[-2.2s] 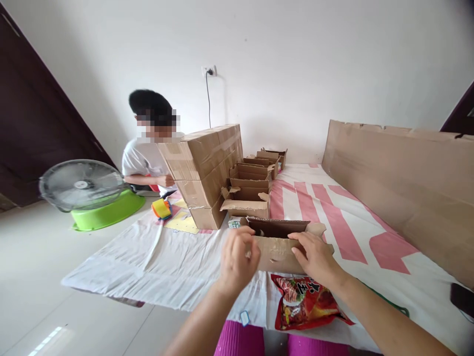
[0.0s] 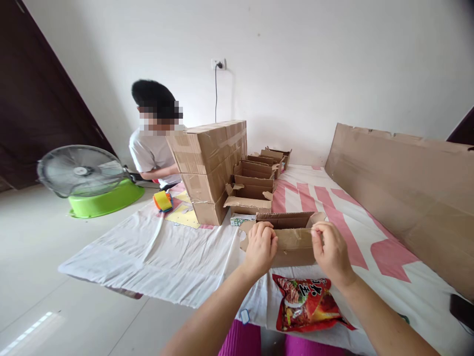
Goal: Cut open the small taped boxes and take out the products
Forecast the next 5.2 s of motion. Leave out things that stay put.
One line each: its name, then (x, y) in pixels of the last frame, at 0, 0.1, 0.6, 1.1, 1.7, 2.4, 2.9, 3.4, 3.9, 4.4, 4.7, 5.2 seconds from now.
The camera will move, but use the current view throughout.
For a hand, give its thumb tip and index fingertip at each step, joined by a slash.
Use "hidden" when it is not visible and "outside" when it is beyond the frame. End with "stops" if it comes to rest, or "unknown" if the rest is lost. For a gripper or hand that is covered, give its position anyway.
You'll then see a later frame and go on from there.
small open cardboard box: (289, 239) (287, 239) (288, 237) (290, 238) (291, 247) (293, 251) (294, 251) (293, 252) (295, 249) (257, 236) (251, 239) (250, 229)
left hand: (273, 236)/(275, 239) (274, 237)/(276, 241) (277, 238)/(280, 241) (268, 223)/(270, 210) (273, 256)/(277, 245) (273, 263)/(279, 252) (273, 264)/(279, 254) (274, 266)/(279, 255) (276, 266)/(279, 252) (231, 243)/(241, 243) (225, 260)/(234, 248) (235, 250)/(235, 232)
right hand: (314, 232)/(311, 229) (298, 238)/(299, 231) (303, 244)/(303, 242) (302, 254)/(290, 255) (314, 251)/(305, 252) (293, 232)/(288, 237) (294, 233)/(286, 238) (310, 225)/(303, 231) (332, 228)/(331, 238) (340, 251)/(333, 251) (329, 267)/(325, 270) (327, 279)/(331, 290)

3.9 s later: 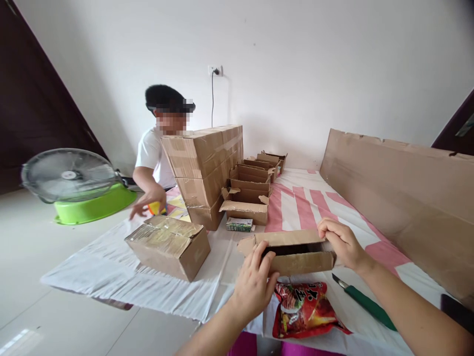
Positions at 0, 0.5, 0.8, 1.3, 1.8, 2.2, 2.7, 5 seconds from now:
small open cardboard box: (290, 253) (253, 241) (247, 244) (246, 233) (247, 234) (247, 234) (247, 234) (252, 197)
red snack packet: (305, 310) (305, 310) (305, 310) (305, 310) (305, 310) (322, 273) (334, 219) (300, 249)
left hand: (272, 270)/(275, 256) (226, 248)/(237, 248) (220, 266)/(230, 253) (231, 255)/(231, 237) (275, 298)/(270, 294) (304, 292)/(301, 269) (319, 240)/(316, 216) (261, 205)/(256, 201)
right hand: (326, 231)/(325, 241) (335, 254)/(328, 254) (325, 270)/(321, 273) (323, 282)/(326, 294) (354, 295)/(346, 292) (342, 285)/(341, 275) (343, 222)/(341, 229) (314, 252)/(310, 252)

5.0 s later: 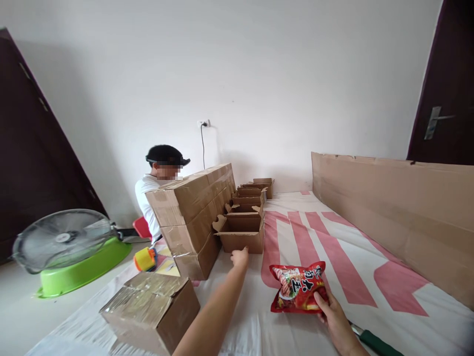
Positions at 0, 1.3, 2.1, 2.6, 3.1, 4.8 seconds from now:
red snack packet: (300, 288) (238, 261) stops
small taped cardboard box: (151, 312) (151, 312) (263, 309) (280, 314) stops
left hand: (252, 241)/(247, 237) (228, 304)/(232, 280) (233, 313)/(224, 301) (249, 315)/(241, 306) (248, 319)/(241, 297) (248, 339)/(241, 332)
right hand: (314, 290)/(312, 290) (303, 311)/(302, 308) (317, 317)/(310, 304) outside outside unknown

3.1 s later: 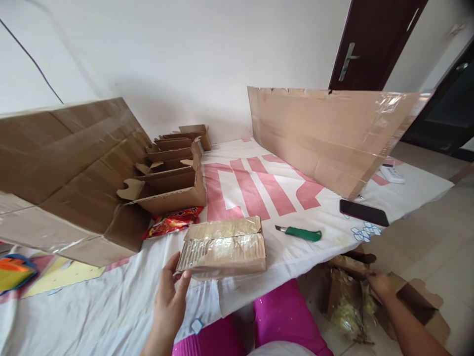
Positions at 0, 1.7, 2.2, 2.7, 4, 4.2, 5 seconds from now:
small taped cardboard box: (224, 248) (225, 249) (230, 251) (234, 250) (230, 250) (230, 249) (232, 246)
green utility knife: (300, 233) (300, 233) (300, 233) (294, 238) (207, 241) (222, 237) (268, 219)
left hand: (188, 269)/(180, 254) (195, 281)/(189, 278) (169, 274)/(174, 265) (196, 275)/(199, 258) stops

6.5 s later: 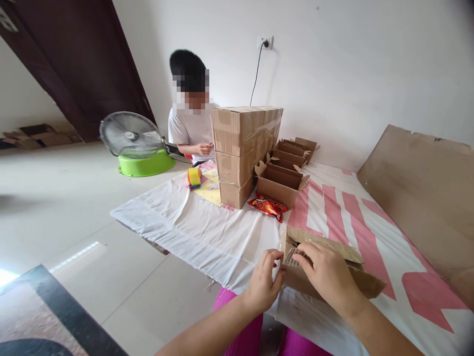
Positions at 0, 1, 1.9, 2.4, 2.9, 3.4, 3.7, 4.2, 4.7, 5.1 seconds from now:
small taped cardboard box: (326, 267) (324, 273) (313, 270) (316, 271) (317, 273) (326, 281) (324, 297) (324, 287) (328, 288) (332, 301)
purple tissue pack: hidden (321, 270) (321, 270) (321, 270) (321, 270) (321, 270) (321, 270) (321, 270) (321, 270) (327, 286)
left hand: (278, 274)/(285, 258) (279, 247)/(278, 246) (290, 282)/(293, 280) (297, 284)/(307, 278) (297, 283)/(308, 285) (289, 292)/(305, 297) (296, 295)/(306, 287) (303, 279)/(309, 253) (305, 254)/(307, 242) (295, 260)/(292, 251)
right hand: (296, 252)/(298, 256) (300, 302)/(299, 300) (471, 352)/outside outside (352, 301)/(348, 290) (359, 269)/(358, 253) (350, 275)/(345, 257) (342, 295)/(336, 277) (380, 300)/(391, 316) (351, 297)/(353, 298)

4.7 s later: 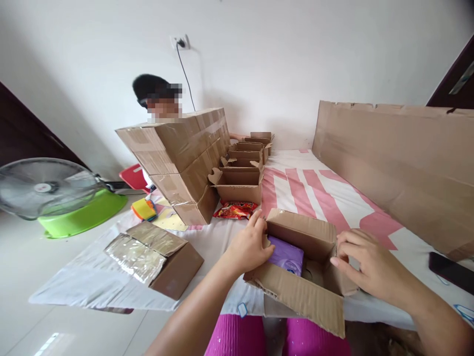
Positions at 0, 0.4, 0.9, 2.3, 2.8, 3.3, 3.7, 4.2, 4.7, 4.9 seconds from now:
small taped cardboard box: (300, 265) (306, 275) (310, 284) (250, 236) (250, 236) (250, 236) (249, 236) (253, 246) (251, 243) (249, 244)
purple tissue pack: (286, 257) (290, 268) (292, 282) (346, 266) (320, 277) (357, 158) (343, 252) (288, 287) (282, 285) (282, 285)
left hand: (269, 245)/(269, 233) (260, 256)/(257, 248) (268, 282)/(268, 265) (195, 237)/(185, 230) (302, 300)/(293, 266) (321, 180)/(317, 163) (245, 205)/(244, 198) (237, 228)/(241, 232) (235, 233)/(238, 236) (234, 235)/(238, 236)
right hand: (333, 259)/(344, 267) (315, 266)/(318, 266) (305, 282)/(303, 269) (367, 259)/(363, 257) (338, 290)/(336, 272) (362, 176)/(366, 161) (350, 244)/(341, 233) (298, 278)/(294, 267) (287, 212)/(285, 206) (257, 214)/(253, 216)

